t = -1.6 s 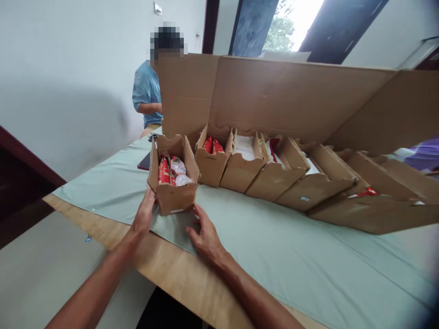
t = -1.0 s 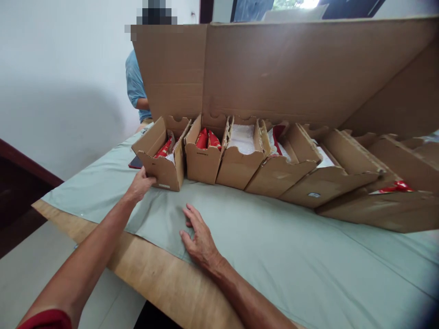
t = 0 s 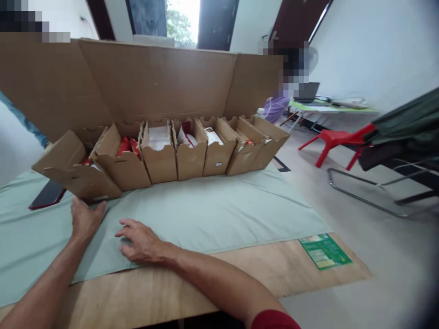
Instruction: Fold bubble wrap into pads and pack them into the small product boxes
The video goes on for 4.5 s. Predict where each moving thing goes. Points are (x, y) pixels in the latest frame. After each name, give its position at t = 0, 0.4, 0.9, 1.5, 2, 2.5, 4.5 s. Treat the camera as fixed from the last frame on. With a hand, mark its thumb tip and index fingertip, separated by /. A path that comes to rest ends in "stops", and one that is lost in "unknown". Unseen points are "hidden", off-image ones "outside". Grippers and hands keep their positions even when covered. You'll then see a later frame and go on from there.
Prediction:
right hand: (120, 250)/(112, 238) (142, 299)/(135, 287) (231, 209)/(226, 199) (239, 209)/(232, 204) (265, 134)/(270, 143) unknown

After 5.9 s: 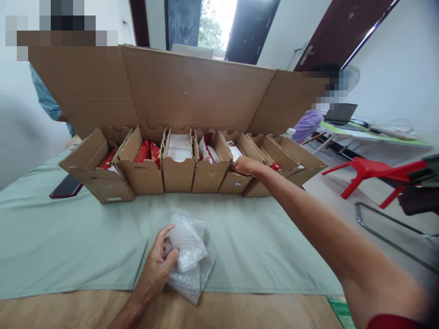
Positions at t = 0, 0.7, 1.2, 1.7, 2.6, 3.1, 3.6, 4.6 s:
stack of folded bubble wrap: (189, 254) (180, 252) (183, 250) (168, 251) (162, 243) (160, 239) (158, 239) (155, 240)
folded bubble wrap pad: (180, 146) (180, 146) (180, 146) (180, 146) (171, 164) hidden hidden hidden
folded bubble wrap pad: (212, 154) (212, 154) (213, 145) (166, 228) hidden hidden hidden hidden
left hand: (179, 245)/(172, 225) (172, 239)/(160, 222) (175, 240)/(161, 224) (162, 240)/(161, 222) (145, 232)/(154, 224) (155, 234)/(156, 224) (151, 232)/(156, 223) (146, 234)/(157, 221)
right hand: (231, 164)/(234, 166) (211, 171)/(206, 172) (213, 153)/(213, 153) (184, 235)/(186, 240) (176, 184)/(176, 186) (152, 151)/(148, 155) (142, 156)/(144, 157) (111, 149)/(109, 153)

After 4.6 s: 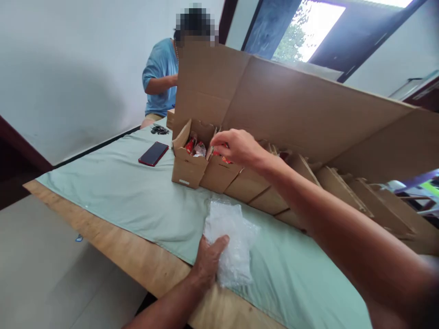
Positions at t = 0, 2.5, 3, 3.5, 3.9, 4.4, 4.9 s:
stack of folded bubble wrap: (230, 241) (121, 165) (130, 165) (136, 168) stops
left hand: (230, 234)/(224, 222) (118, 153)/(105, 149) (136, 155)/(125, 143) (148, 156)/(139, 142) (149, 154)/(143, 142) unknown
right hand: (219, 147)/(212, 148) (217, 256)/(213, 255) (219, 257)/(213, 257) (219, 258)/(214, 258) (220, 260)/(214, 260) (219, 263)/(212, 263) (257, 292)/(251, 281)

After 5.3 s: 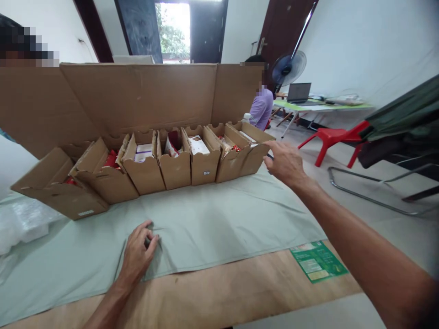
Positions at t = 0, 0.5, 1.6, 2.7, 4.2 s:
small cardboard box with white carton: (255, 148) (259, 157) (170, 189) (167, 187) (171, 182)
left hand: (155, 237)/(153, 244) (156, 239)/(153, 246) (153, 238)/(153, 241) (154, 217)/(148, 206) (163, 252)/(149, 223)
right hand: (263, 158)/(258, 148) (268, 160)/(263, 163) (156, 137)/(152, 139) (227, 178)/(230, 170) (201, 199)/(203, 194)

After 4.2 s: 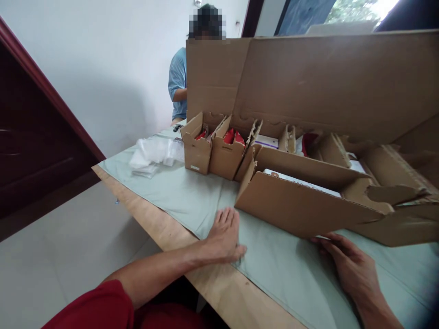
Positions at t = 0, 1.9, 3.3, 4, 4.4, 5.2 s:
clear bubble wrap sheet: hidden (120, 136) (272, 264) (275, 265) (278, 288) (275, 254)
left hand: (243, 251)/(237, 215) (108, 139)/(102, 142) (231, 227)/(233, 230) (229, 227)/(230, 229) (259, 254)/(266, 238) (235, 220)/(241, 216)

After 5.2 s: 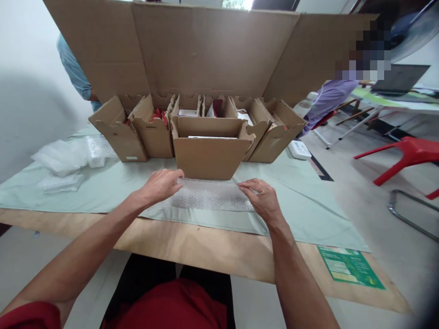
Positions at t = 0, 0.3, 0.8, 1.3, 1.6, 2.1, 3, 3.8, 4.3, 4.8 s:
clear bubble wrap sheet: (211, 196) (205, 195) (204, 197) (206, 196) (201, 206) (195, 239) (209, 207) (203, 208) (198, 207) (198, 207)
left hand: (178, 185)/(183, 180) (182, 193)/(189, 187) (182, 193)/(190, 188) (182, 192)/(187, 196) (177, 202)/(184, 200) (159, 267)/(161, 250) (160, 183)/(166, 179) (184, 211)/(184, 191) outside outside
right hand: (241, 186)/(236, 188) (235, 187)/(230, 190) (235, 194)/(231, 196) (229, 197)/(223, 184) (222, 202)/(217, 196) (241, 282)/(236, 257) (251, 184)/(248, 182) (232, 207)/(230, 193) (249, 227)/(245, 219) (246, 249)/(237, 238)

